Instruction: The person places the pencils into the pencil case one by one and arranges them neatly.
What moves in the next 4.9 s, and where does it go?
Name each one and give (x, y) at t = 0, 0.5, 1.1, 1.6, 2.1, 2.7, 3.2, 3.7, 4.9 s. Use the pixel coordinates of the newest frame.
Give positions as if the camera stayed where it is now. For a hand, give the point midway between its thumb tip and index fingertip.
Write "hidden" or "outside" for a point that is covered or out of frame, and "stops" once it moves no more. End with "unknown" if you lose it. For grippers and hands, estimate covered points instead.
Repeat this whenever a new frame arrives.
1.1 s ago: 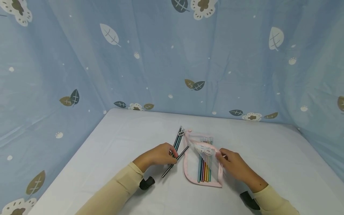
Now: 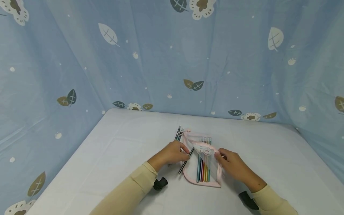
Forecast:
black and white striped pencil: (187, 161) (192, 163) (193, 164) (197, 164) stops
left hand: (189, 158) (194, 159) (194, 160) (196, 163) (196, 164) (198, 165) (198, 167) (189, 154) (173, 143)

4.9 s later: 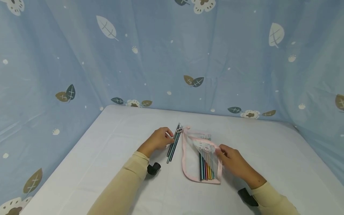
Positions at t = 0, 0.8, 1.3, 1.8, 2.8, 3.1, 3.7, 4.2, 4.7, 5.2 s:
black pencil: (173, 140) (173, 140) (171, 140) (170, 140) (174, 144) (173, 148) (171, 153) (175, 155) (179, 154) (183, 155)
left hand: (172, 140) (171, 141) (170, 142) (169, 142) (171, 149) (172, 152) (171, 155) (175, 157) (181, 155) (185, 154)

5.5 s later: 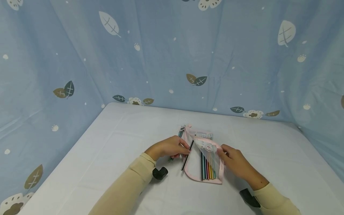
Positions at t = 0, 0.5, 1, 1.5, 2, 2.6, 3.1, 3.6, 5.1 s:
black pencil: (188, 155) (190, 157) (191, 158) (191, 158) (194, 161) (198, 163) stops
teal pencil: (180, 134) (180, 134) (180, 134) (180, 134) (180, 134) (180, 134) (180, 134) (180, 134) (181, 151)
left hand: (189, 153) (191, 154) (192, 155) (193, 156) (195, 157) (198, 159) (194, 153) (181, 137) (180, 144)

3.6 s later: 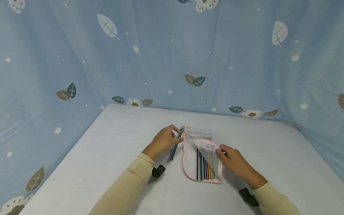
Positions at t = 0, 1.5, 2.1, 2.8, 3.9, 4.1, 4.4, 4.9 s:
left hand: (180, 136) (179, 144) (176, 144) (176, 145) (176, 145) (176, 145) (177, 144) (180, 146)

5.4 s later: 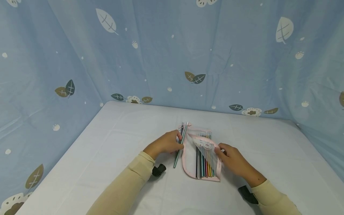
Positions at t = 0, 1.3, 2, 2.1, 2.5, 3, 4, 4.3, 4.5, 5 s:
teal pencil: (181, 146) (180, 146) (178, 152) (179, 152) (183, 152) (186, 155) (189, 157) (190, 158) (190, 157) (192, 159)
left hand: (181, 145) (181, 145) (179, 150) (180, 149) (184, 147) (188, 148) (191, 151) (192, 150) (191, 149) (187, 148)

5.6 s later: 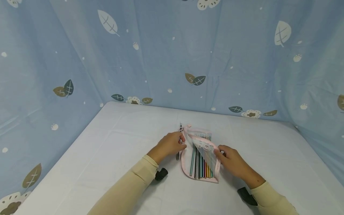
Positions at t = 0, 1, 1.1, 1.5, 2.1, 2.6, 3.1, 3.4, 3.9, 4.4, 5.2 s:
navy and white striped pencil: (179, 143) (179, 144) (178, 144) (176, 148) (171, 144) (170, 139) (173, 139) (176, 148) (177, 155) (187, 158) (180, 161)
left hand: (184, 146) (179, 146) (178, 146) (175, 145) (169, 146) (168, 143) (172, 144) (175, 152) (175, 160) (180, 158) (177, 166)

